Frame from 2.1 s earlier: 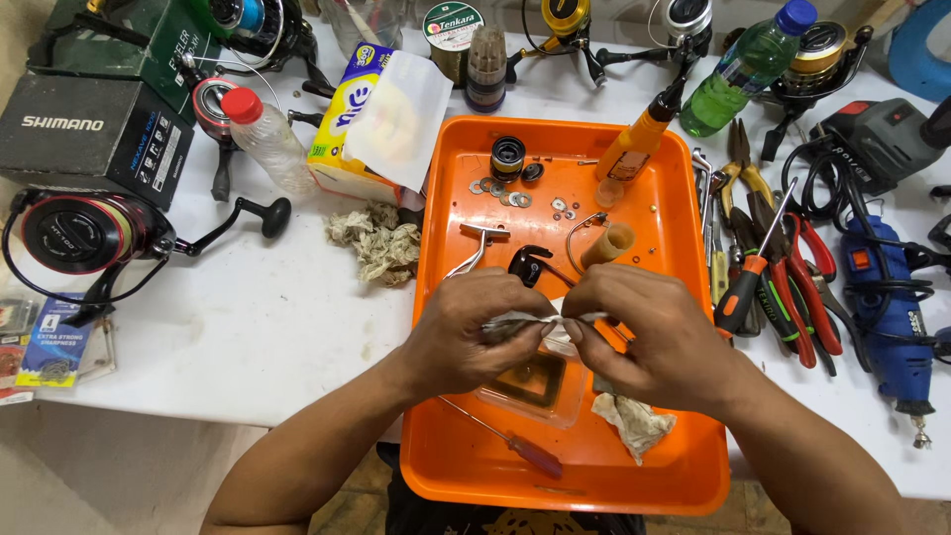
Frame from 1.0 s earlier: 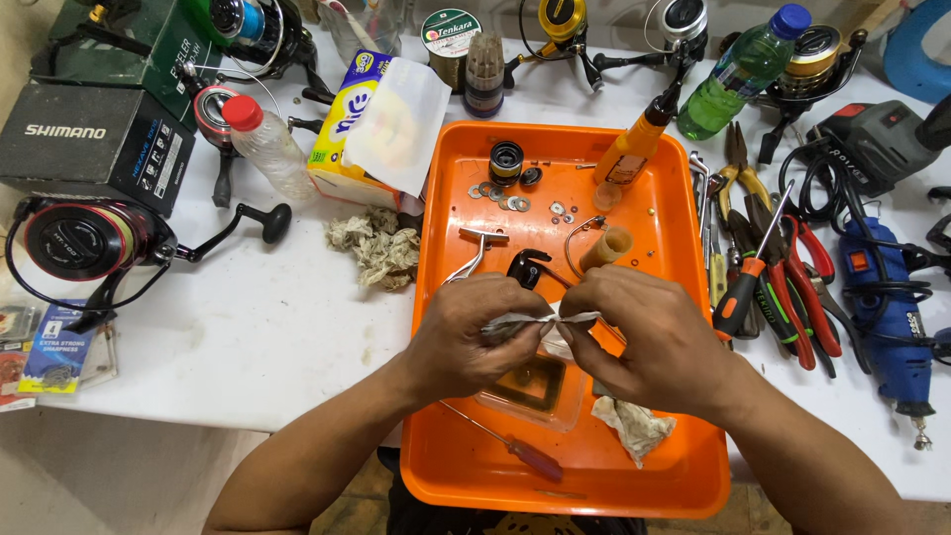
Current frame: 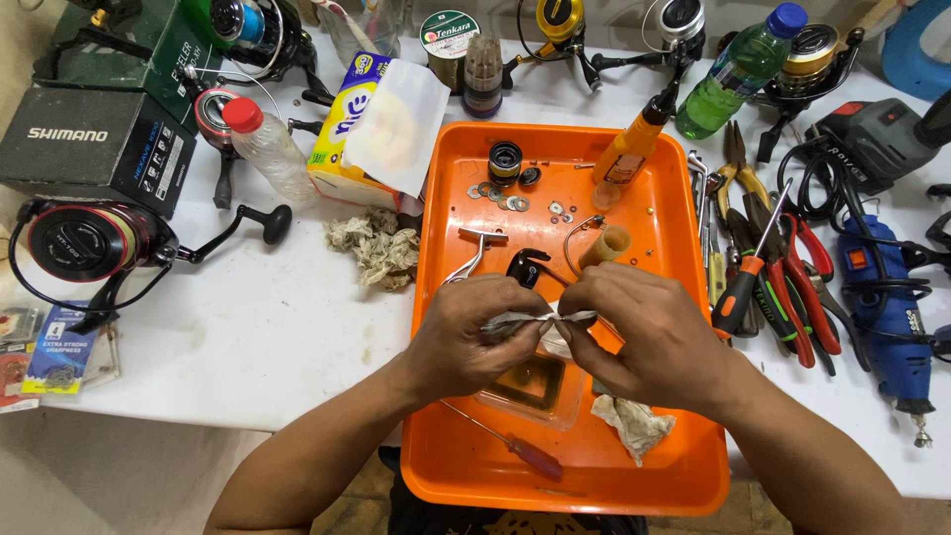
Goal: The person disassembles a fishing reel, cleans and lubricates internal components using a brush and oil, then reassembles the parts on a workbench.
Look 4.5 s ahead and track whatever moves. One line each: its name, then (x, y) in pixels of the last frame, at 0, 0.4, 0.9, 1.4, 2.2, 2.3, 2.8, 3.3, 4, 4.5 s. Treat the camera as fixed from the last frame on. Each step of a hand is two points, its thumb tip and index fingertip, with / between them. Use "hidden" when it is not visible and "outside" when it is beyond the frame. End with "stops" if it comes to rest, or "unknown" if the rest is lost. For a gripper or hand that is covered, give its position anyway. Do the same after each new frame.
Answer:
white tissue wipe: (529, 318) (521, 319) (527, 319) (527, 317) (311, 321) (319, 319) stops
black reel rotor: (526, 267) (526, 267) (526, 267) (526, 267) (526, 267) (526, 267) (526, 267) (526, 267) (541, 247) (527, 267)
small metal pin: hidden hidden hidden (577, 310) (611, 283) (612, 281) (634, 285) (639, 282) (648, 280) (650, 272)
left hand: (543, 321)/(548, 316) (544, 322)/(549, 317) (542, 321)/(547, 316) (536, 320)/(537, 314) (330, 312)/(322, 324) (350, 298)/(337, 304) (310, 319)/(329, 306) (517, 286)/(530, 238) (548, 275)/(551, 215) (531, 301)/(506, 222)
right hand: (563, 323)/(559, 315) (565, 317)/(562, 320) (563, 325)/(560, 311) (576, 315)/(569, 306) (626, 275)/(625, 271) (628, 284)/(632, 278) (644, 292)/(652, 291) (648, 288)/(652, 281) (653, 288)/(654, 281) (663, 276)/(650, 273)

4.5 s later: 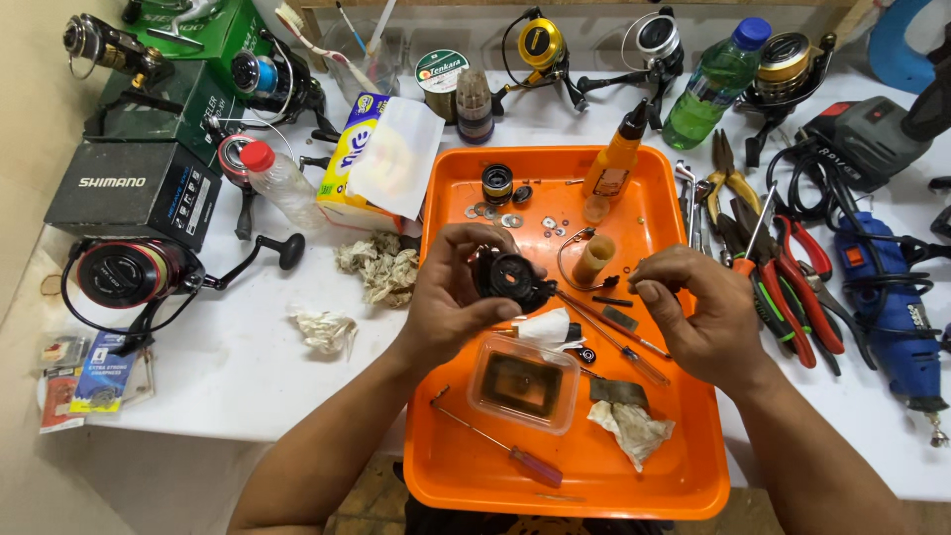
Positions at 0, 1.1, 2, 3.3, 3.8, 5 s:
black reel rotor: (511, 278) (544, 311) (544, 306) (507, 292) (508, 296) (550, 323)
small metal pin: (630, 278) (608, 298) (608, 308) (604, 304) (601, 306) (591, 325)
left hand: (515, 309)/(491, 238) (558, 339)/(547, 268) (554, 332)/(544, 271) (501, 266)/(538, 256) (505, 273)/(543, 267) (558, 344)/(572, 296)
right hand: (642, 281)/(631, 278) (619, 302)/(625, 290) (611, 312)/(608, 305) (609, 303)/(604, 297) (607, 307)/(600, 301) (595, 334)/(587, 326)

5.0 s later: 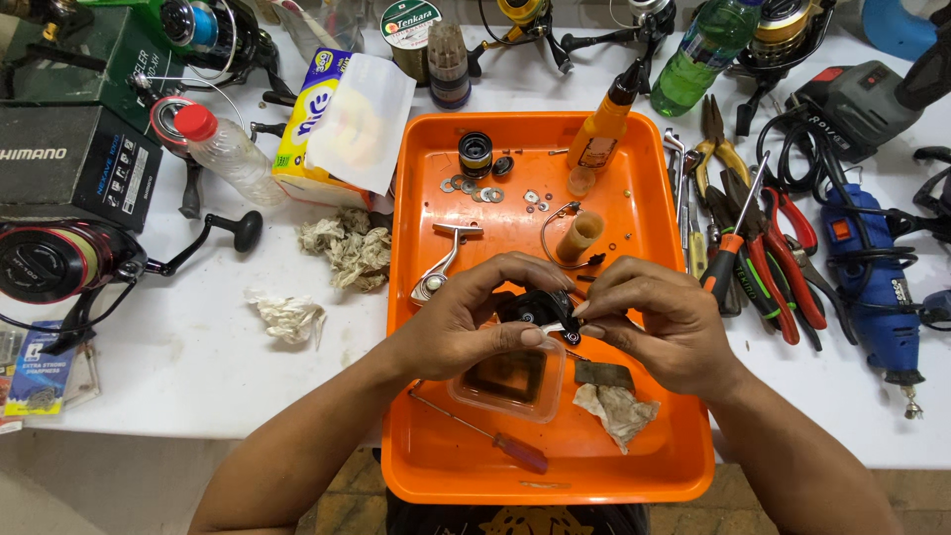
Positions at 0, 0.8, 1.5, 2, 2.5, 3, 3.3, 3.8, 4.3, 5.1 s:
black reel rotor: (535, 311) (533, 308) (499, 305) (476, 291) (486, 298) stops
small metal pin: (578, 312) (577, 300) (573, 276) (519, 266) (513, 264) (540, 284) (522, 277) (520, 264) (525, 263) (525, 277)
left hand: (543, 333)/(558, 281) (545, 332)/(554, 283) (513, 268)/(523, 266) (523, 272)/(528, 259) (522, 278)/(533, 270) (517, 284)/(533, 292) (515, 283)/(526, 293) (515, 271)/(523, 293) (512, 271)/(522, 299) (508, 278)/(518, 273)
right hand: (582, 322)/(575, 314) (587, 314)/(581, 300) (578, 279)/(570, 266) (535, 253)/(526, 266) (539, 264)/(514, 268) (552, 288)/(544, 259) (532, 288)/(525, 274) (529, 273)/(528, 262) (531, 271)/(535, 261) (616, 308)/(612, 299)

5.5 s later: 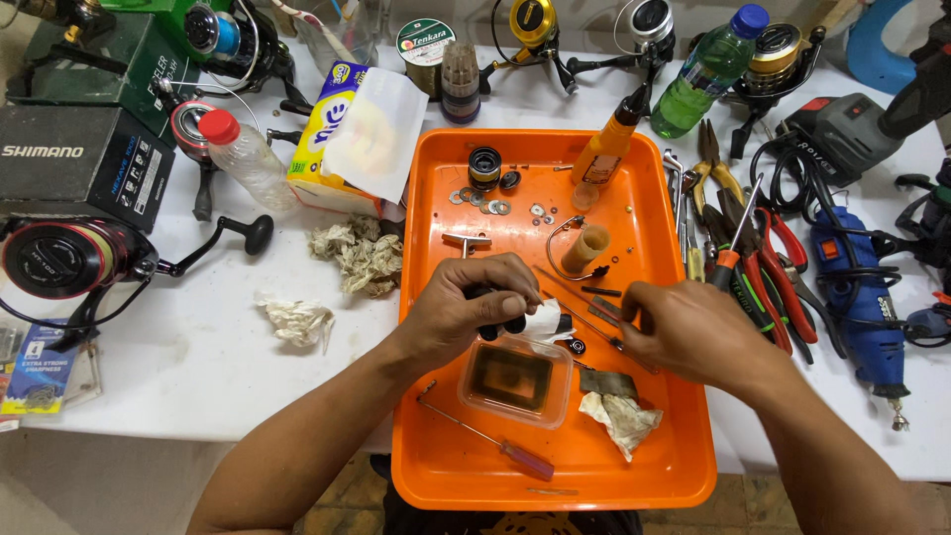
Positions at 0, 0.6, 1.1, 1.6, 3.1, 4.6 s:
black reel rotor: (495, 311) (498, 313) (499, 314) (495, 313) (498, 317) (515, 309)
red-handled paintbrush: (576, 305) (752, 289) (742, 281) (738, 325) (650, 294) (626, 317)
left hand: (527, 299)/(532, 296) (530, 315)/(543, 314) (532, 316)/(540, 315) (531, 313)/(542, 311) (531, 325)/(544, 316) (520, 305)/(534, 230)
right hand: (627, 331)/(636, 325) (647, 297)/(660, 284) (621, 303)/(627, 285) (616, 318)/(623, 314) (616, 312)/(574, 296) (561, 317)/(559, 307)

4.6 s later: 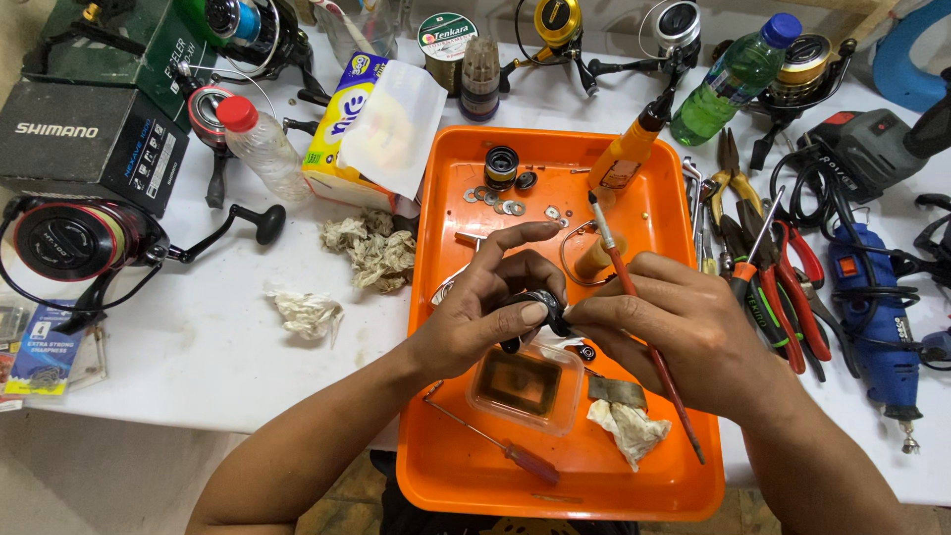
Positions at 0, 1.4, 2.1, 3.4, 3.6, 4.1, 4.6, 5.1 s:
black reel rotor: (532, 314) (523, 307) (527, 317) (537, 326) (536, 328) (530, 319) (535, 317) (534, 336)
red-handled paintbrush: (646, 327) (642, 324) (650, 324) (632, 323) (634, 323) (624, 346) (628, 341) (610, 361)
left hand: (538, 310)/(553, 234) (550, 327)/(541, 242) (558, 338)/(546, 267) (569, 351)/(558, 292) (570, 357)/(560, 298) (552, 348)/(546, 233) (549, 334)/(550, 231) (548, 297)/(569, 242)
right hand: (579, 324)/(578, 314) (585, 321)/(582, 313) (583, 327)/(586, 309) (589, 328)/(587, 310) (585, 322)/(593, 308) (599, 352)/(582, 335) (603, 343)/(585, 330) (589, 362)/(575, 352)

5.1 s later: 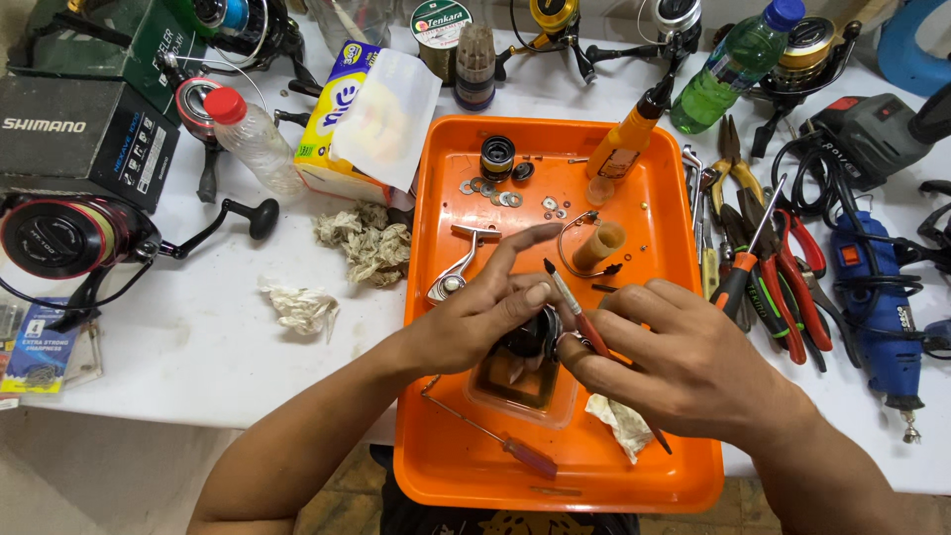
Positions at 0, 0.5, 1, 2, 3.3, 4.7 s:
black reel rotor: (530, 330) (516, 268) (515, 266) (518, 279) (518, 260) (527, 272)
red-handled paintbrush: (606, 355) (700, 322) (712, 336) (727, 379) (668, 194) (764, 263)
left hand: (544, 290)/(565, 233) (514, 275)/(507, 186) (513, 276)/(502, 187) (540, 291)/(518, 239) (527, 285)/(495, 206) (543, 296)/(520, 220)
right hand: (585, 356)/(571, 346) (656, 297)/(641, 267) (639, 303)/(619, 301) (630, 322)/(617, 312) (623, 215)/(633, 212) (685, 256)/(686, 242)

